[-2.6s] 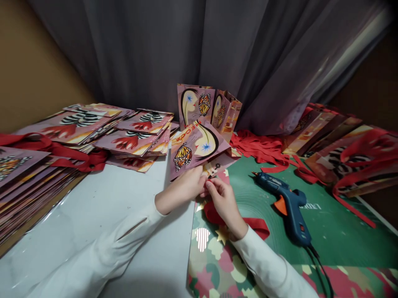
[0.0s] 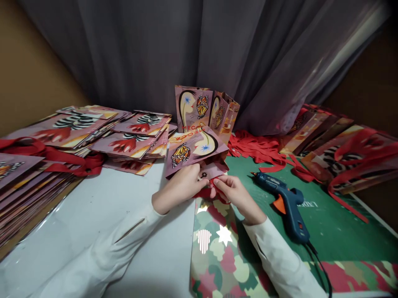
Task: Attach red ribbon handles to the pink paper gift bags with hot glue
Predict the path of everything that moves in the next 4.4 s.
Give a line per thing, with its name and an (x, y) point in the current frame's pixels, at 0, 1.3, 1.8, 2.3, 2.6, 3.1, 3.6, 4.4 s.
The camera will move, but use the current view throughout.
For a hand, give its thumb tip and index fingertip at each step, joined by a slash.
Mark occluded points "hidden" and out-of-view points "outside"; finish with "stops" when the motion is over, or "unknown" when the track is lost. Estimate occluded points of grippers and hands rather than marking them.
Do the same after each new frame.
red ribbon handle: (210, 190) (211, 195) (212, 196) (210, 195) (209, 196) (209, 195) (207, 195) (211, 198)
left hand: (207, 178)/(200, 178) (216, 180)/(203, 176) (207, 178)/(203, 176) (205, 177)/(207, 173) (204, 177)/(204, 172) (205, 177)/(206, 173) (205, 174)/(205, 168) (192, 184)/(189, 187)
right hand: (211, 178)/(212, 195) (215, 176)/(214, 191) (214, 178)/(216, 191) (216, 177)/(216, 185) (213, 178)/(213, 182) (213, 177)/(211, 190) (213, 180)/(211, 186) (219, 174)/(215, 178)

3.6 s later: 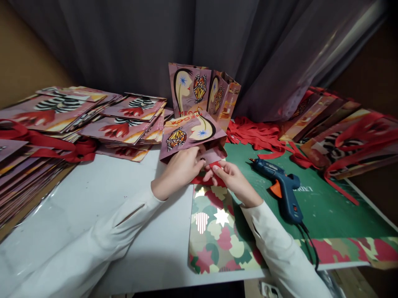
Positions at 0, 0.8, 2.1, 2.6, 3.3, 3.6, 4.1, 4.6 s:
pink butterfly gift bag: (193, 136) (195, 141) (194, 146) stops
red ribbon handle: (204, 180) (207, 183) (225, 180) (221, 187) (208, 208) (211, 211) (220, 209) (220, 209)
blue hot glue gun: (285, 183) (285, 183) (285, 183) (285, 183) (285, 183) (285, 183) (285, 183) (297, 180)
left hand: (202, 160)/(202, 154) (189, 169)/(185, 172) (182, 196)/(200, 184) (182, 194)/(200, 179) (182, 194)/(200, 180) (181, 195)/(200, 181) stops
right hand: (210, 164)/(208, 171) (216, 160)/(212, 164) (209, 204)/(200, 190) (211, 214)/(202, 214) (212, 204)/(209, 186) (216, 202)/(215, 185) (274, 192)/(294, 195) (287, 196)/(291, 194)

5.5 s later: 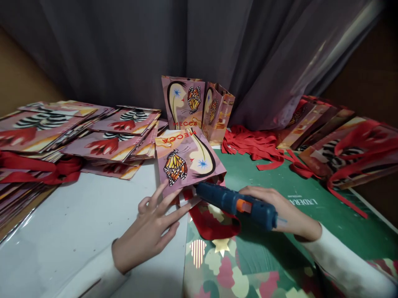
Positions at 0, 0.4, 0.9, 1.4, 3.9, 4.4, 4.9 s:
blue hot glue gun: (239, 204) (220, 193) (216, 190) (217, 187) (229, 192) (236, 193) (228, 192)
left hand: (172, 217)/(194, 205) (167, 219)/(193, 208) (164, 217)/(194, 208) (163, 219)/(193, 207) (180, 228)/(190, 213) (178, 229)/(193, 210) (174, 228)/(189, 213)
right hand: (250, 219)/(237, 204) (231, 214)/(221, 199) (225, 211)/(221, 201) (228, 207)/(222, 200) (257, 193)/(251, 193) (258, 198)/(247, 194) unknown

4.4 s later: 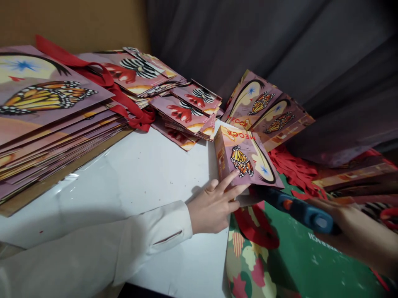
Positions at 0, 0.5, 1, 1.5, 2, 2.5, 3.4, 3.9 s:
blue hot glue gun: (295, 208) (283, 203) (272, 199) (264, 195) (265, 194) (272, 197) (294, 202) (299, 201)
left hand: (227, 214)/(243, 204) (222, 211)/(238, 204) (223, 208)/(240, 205) (221, 204)/(243, 204) (222, 205)/(238, 205) (222, 208)/(239, 204) (223, 210)/(239, 205) (226, 212)/(238, 205)

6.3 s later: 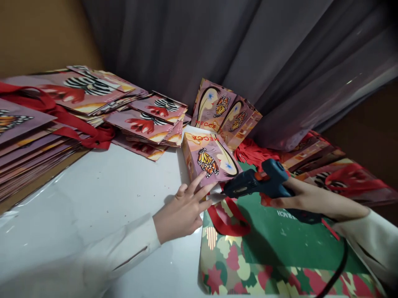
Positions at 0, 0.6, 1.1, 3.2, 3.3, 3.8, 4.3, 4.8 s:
pink butterfly gift bag: (211, 158) (213, 158) (215, 157) (219, 158) (219, 158) (220, 159) (218, 159) (217, 162)
red ribbon handle: (230, 229) (230, 229) (230, 229) (230, 229) (230, 229) (230, 229) (230, 229) (219, 219)
blue hot glue gun: hidden (282, 203) (322, 223) (299, 219) stops
left hand: (199, 212)/(214, 202) (196, 210)/(213, 202) (195, 205)/(212, 201) (198, 199)/(209, 197) (199, 199)/(209, 197) (201, 193)/(207, 190) (199, 185)/(201, 172) (197, 186)/(200, 176)

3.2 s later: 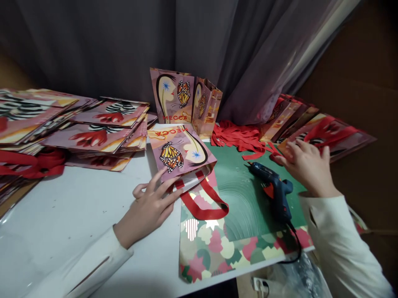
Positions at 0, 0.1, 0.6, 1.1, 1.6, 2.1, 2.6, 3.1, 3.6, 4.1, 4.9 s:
red ribbon handle: (208, 214) (208, 214) (208, 214) (208, 214) (196, 211) (200, 214) (214, 213) (199, 217) (202, 215) stops
left hand: (169, 198)/(183, 193) (170, 198)/(183, 193) (168, 192)/(170, 188) (168, 184)/(165, 171) (163, 187)/(158, 176) (165, 183)/(164, 167) (165, 184)/(164, 169) (177, 204)/(186, 190) (190, 198)/(188, 181) (189, 198)/(188, 182) (164, 194)/(179, 186)
right hand: (286, 146)/(285, 146) (287, 151)/(285, 148) (220, 164)/(220, 164) (211, 176)/(213, 183) (201, 206)/(196, 203) (197, 231)/(183, 214) (178, 219)/(174, 197) (208, 204)/(200, 189) (213, 203)/(202, 195) (196, 186)/(189, 178) (205, 178)/(195, 173)

